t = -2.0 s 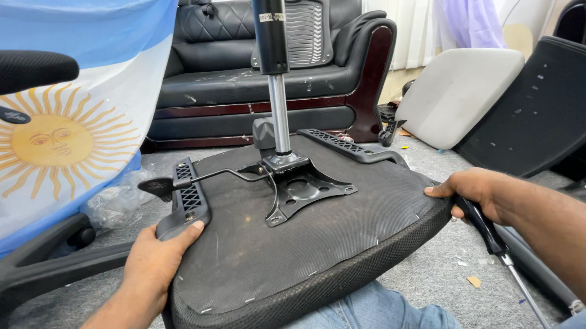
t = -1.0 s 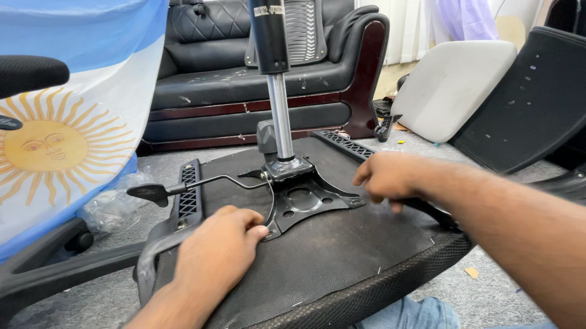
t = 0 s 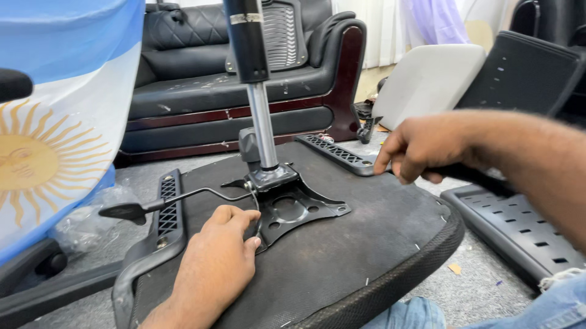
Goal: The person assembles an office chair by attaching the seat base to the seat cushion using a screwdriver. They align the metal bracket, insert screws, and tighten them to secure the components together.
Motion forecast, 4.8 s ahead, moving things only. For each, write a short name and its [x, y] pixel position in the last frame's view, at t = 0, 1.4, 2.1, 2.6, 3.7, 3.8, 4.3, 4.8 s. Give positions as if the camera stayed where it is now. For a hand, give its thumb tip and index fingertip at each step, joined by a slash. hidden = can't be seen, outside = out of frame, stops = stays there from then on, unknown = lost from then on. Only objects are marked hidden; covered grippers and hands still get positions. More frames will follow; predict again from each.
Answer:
black-handled screwdriver: [490, 185] outside [364, 165] [346, 152] [321, 175] [320, 176] [305, 151] [258, 162]
small brass screw: hidden hidden [251, 234] [256, 240] [259, 241] [259, 243] [264, 243] [266, 242]
right hand: [403, 185]/[384, 173] [477, 191]/[459, 172] [319, 86]/[326, 71] [345, 178]/[345, 187] [337, 189]/[334, 200] [337, 191]/[335, 202] [284, 174]/[286, 176] [247, 185]/[254, 185]

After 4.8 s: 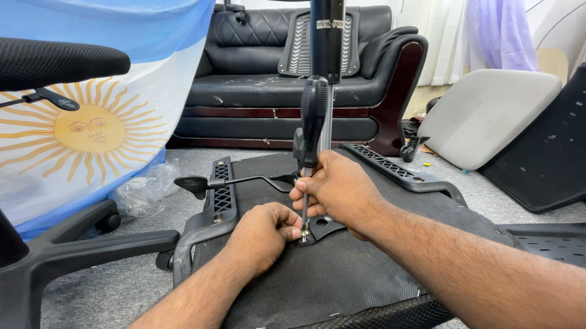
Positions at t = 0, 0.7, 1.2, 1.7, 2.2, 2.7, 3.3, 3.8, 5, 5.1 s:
black-handled screwdriver: [310, 157] [306, 159] [300, 160] [301, 162] [298, 159] [307, 160] [302, 163] [305, 163] [299, 163] [299, 163]
left hand: [300, 233]/[299, 231] [310, 222]/[306, 224] [308, 223]/[310, 222] [307, 219]/[305, 221] [304, 215]/[310, 219] [310, 213]/[303, 215] [304, 212]/[315, 214] [311, 211]/[305, 212] [309, 209]/[312, 208] [314, 213]/[307, 208]
right hand: [298, 177]/[303, 178] [289, 191]/[315, 169] [293, 149]/[300, 78] [294, 142]/[299, 78] [294, 131]/[291, 79] [292, 136]/[304, 81] [289, 137]/[303, 76] [290, 127]/[305, 78] [286, 148]/[284, 77] [284, 149]/[280, 78]

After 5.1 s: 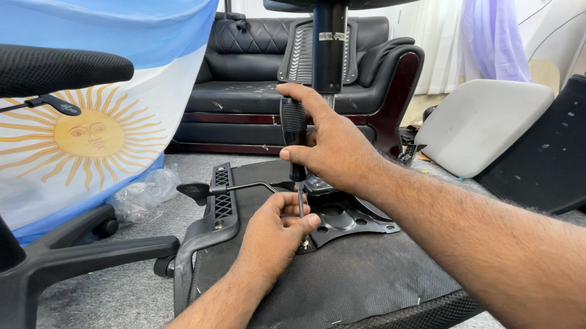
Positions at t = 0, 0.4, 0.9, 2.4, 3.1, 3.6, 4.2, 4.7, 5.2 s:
left hand: [312, 219]/[306, 213] [309, 217]/[304, 219] [314, 216]/[303, 209] [309, 216]/[300, 218] [313, 225]/[296, 213] [315, 230]/[288, 209] [315, 230]/[288, 211] [318, 237]/[292, 213] [312, 232]/[295, 219]
right hand: [283, 155]/[280, 85] [275, 155]/[271, 75] [281, 155]/[290, 76] [294, 177]/[306, 138] [303, 209]/[295, 210] [304, 213]/[303, 214] [305, 213]/[294, 217] stops

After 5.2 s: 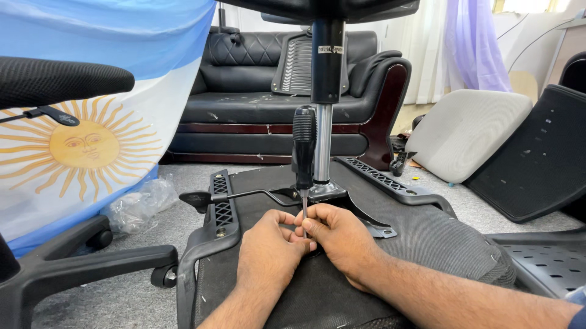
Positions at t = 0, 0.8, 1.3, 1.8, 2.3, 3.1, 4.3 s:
black-handled screwdriver: [304, 176] [307, 180] [308, 178] [291, 185] [297, 184] stops
left hand: [309, 239]/[292, 226] [318, 250]/[297, 226] [318, 249]/[297, 232] [313, 250]/[295, 237] [315, 249]/[295, 232] [313, 259]/[291, 233] [307, 247]/[294, 237]
right hand: [304, 221]/[295, 225] [307, 229]/[300, 236] [305, 228]/[300, 235] [300, 234]/[301, 241] [294, 236]/[309, 238] [301, 236]/[296, 237] [296, 243]/[298, 239]

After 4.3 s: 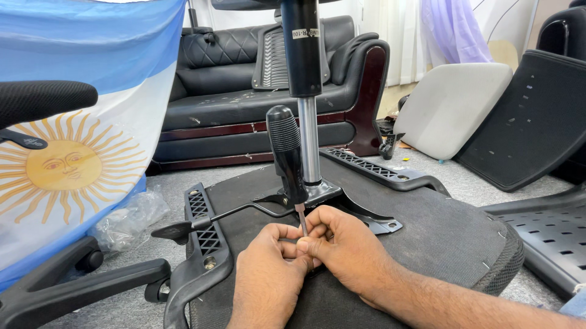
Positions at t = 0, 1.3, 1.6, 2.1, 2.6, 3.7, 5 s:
black-handled screwdriver: [295, 186] [304, 185] [287, 186] [299, 183] [299, 183] [305, 180] [302, 185]
right hand: [301, 245]/[303, 240] [301, 242]/[305, 236] [300, 242]/[299, 237] [309, 234]/[303, 233] [310, 231]/[296, 226] [309, 235]/[310, 229] [304, 232]/[296, 233]

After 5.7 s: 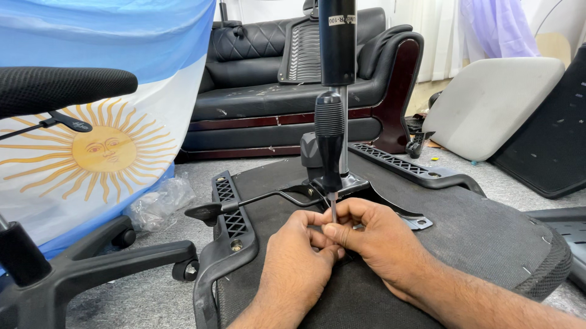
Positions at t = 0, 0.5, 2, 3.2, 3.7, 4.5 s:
left hand: [339, 245]/[323, 226] [338, 243]/[323, 239] [343, 249]/[326, 250] [347, 259]/[327, 262] [345, 259]/[329, 259] [346, 259]/[332, 258]

